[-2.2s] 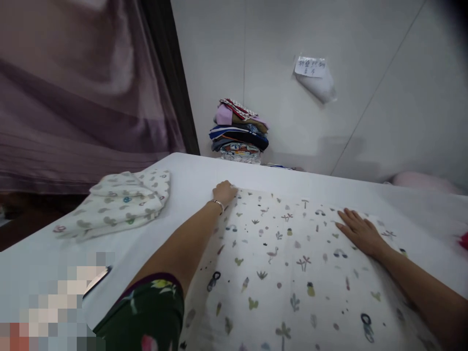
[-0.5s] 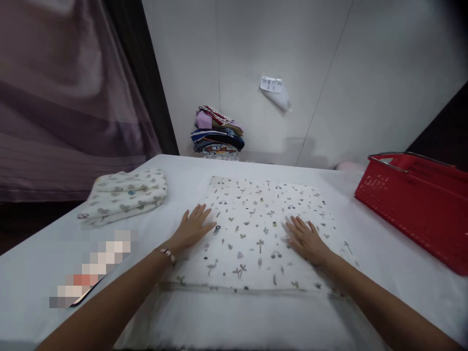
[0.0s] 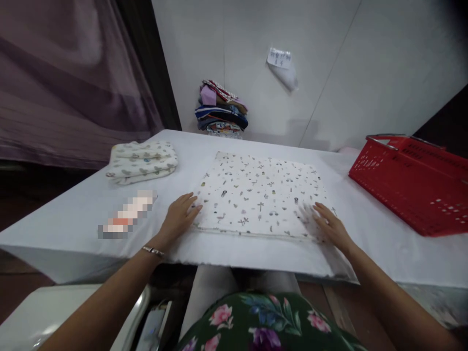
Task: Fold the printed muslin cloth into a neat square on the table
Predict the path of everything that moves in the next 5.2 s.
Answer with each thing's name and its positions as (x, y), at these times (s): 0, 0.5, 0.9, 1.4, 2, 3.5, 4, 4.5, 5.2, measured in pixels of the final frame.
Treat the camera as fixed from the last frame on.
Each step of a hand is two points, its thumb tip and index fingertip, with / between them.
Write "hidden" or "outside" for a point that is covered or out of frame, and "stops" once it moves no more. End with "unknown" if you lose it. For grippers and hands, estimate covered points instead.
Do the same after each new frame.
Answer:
left hand: (201, 207)/(199, 199) (247, 233)/(248, 230) (249, 232)/(251, 229) (251, 230)/(253, 227) (256, 229)/(256, 233) (258, 232)/(256, 233) (259, 238)/(258, 233) (252, 232)/(260, 229) (251, 231)/(260, 226)
right hand: (313, 217)/(309, 209) (295, 237)/(289, 234) (291, 235)/(285, 231) (292, 233)/(289, 234) (295, 233)/(292, 236) (291, 239)/(288, 236) (292, 240)/(287, 235) (297, 238)/(288, 234) (294, 235)/(286, 229)

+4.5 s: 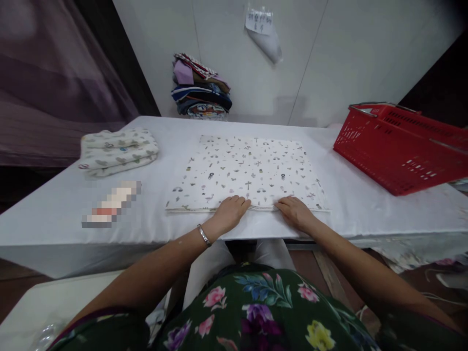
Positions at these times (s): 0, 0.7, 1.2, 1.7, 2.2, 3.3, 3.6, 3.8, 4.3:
white printed muslin cloth: (251, 173) (251, 172) (244, 172) (240, 173) stops
left hand: (240, 209)/(248, 205) (239, 208)/(248, 203) (250, 204)/(253, 205) stops
right hand: (283, 210)/(274, 207) (280, 207)/(273, 202) (289, 206)/(282, 200) (336, 210)/(328, 204) (327, 206)/(321, 206) (331, 203)/(324, 204) (331, 205)/(324, 203) (330, 210)/(323, 207) (326, 206)/(323, 207)

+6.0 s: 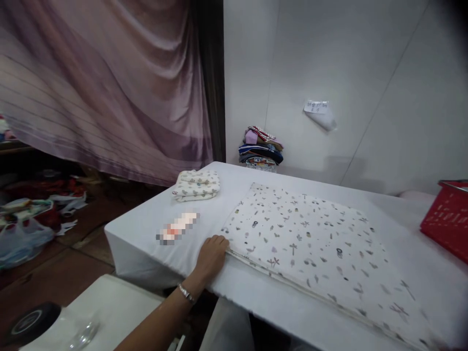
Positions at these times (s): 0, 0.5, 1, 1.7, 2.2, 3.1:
white printed muslin cloth: (311, 244) (298, 235) (295, 233) (294, 237) stops
left hand: (222, 249)/(229, 250) (214, 245)/(223, 241) (239, 242)/(240, 230) (234, 234)/(238, 227) (270, 192)/(265, 187) (267, 188)/(262, 184)

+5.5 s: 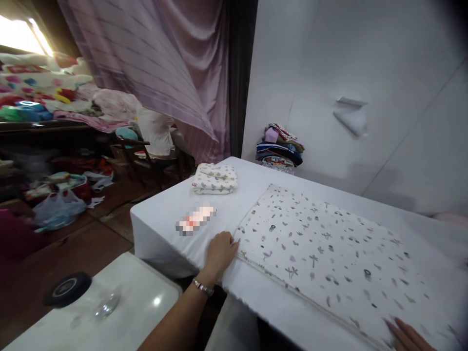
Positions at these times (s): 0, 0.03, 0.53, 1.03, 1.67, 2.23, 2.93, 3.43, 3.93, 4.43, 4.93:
white printed muslin cloth: (322, 253) (322, 254) (318, 244) (315, 243) (322, 247) (325, 248) (329, 254) stops
left hand: (235, 243)/(232, 245) (235, 243)/(232, 245) (236, 237)/(231, 235) (236, 232)/(229, 232) (236, 233)/(232, 231) (238, 236)/(232, 233) (274, 270)/(274, 269) (277, 270)/(278, 270) (290, 280)/(291, 282) (291, 282)/(292, 282) (291, 289)/(294, 282)

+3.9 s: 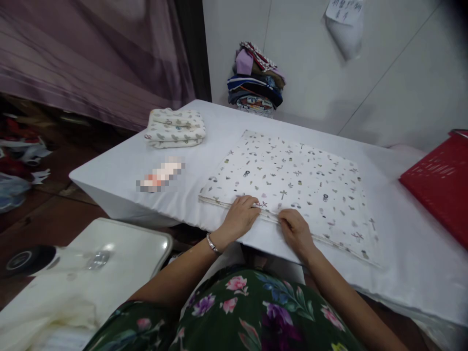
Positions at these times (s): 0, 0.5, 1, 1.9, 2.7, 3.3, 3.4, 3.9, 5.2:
white printed muslin cloth: (292, 188) (292, 188) (291, 189) (291, 188) (291, 189) (293, 189) (292, 189) (293, 190) (299, 199)
left hand: (259, 214)/(261, 215) (259, 215)/(261, 215) (260, 220)/(263, 215) (262, 218)/(262, 219) (257, 218)/(262, 220) (258, 219)/(261, 215) (254, 215)/(256, 214) (240, 215)/(245, 215) (215, 205)/(220, 205)
right hand: (283, 219)/(277, 219) (277, 221)/(272, 217) (279, 220)/(273, 217) (278, 217)/(273, 213) (276, 222)/(271, 216) (276, 221)/(271, 216) (276, 221)/(272, 216) (274, 222)/(269, 216) (252, 214)/(247, 207)

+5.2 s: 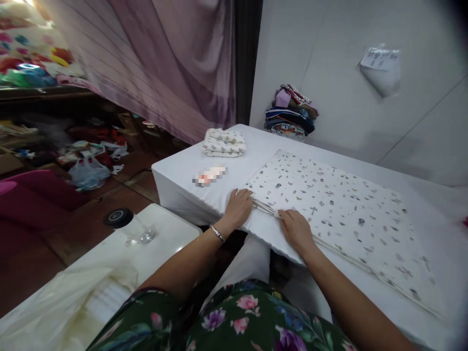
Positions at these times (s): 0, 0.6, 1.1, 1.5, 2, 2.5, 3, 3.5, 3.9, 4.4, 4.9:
white printed muslin cloth: (333, 212) (333, 210) (330, 206) (332, 206) (328, 206) (326, 202) (320, 198) stops
left hand: (250, 204)/(254, 205) (248, 206)/(252, 205) (240, 200)/(245, 200) (238, 201)/(243, 201) (237, 199)/(240, 199) (256, 208)/(261, 204) stops
right hand: (282, 219)/(278, 213) (267, 210)/(263, 208) (266, 209)/(261, 203) (265, 212)/(260, 208) (261, 211)/(259, 209) (263, 207)/(261, 203) (299, 226)/(294, 218) (353, 259)/(346, 250) (352, 252)/(344, 247) (353, 255)/(346, 251) (352, 258)/(346, 252)

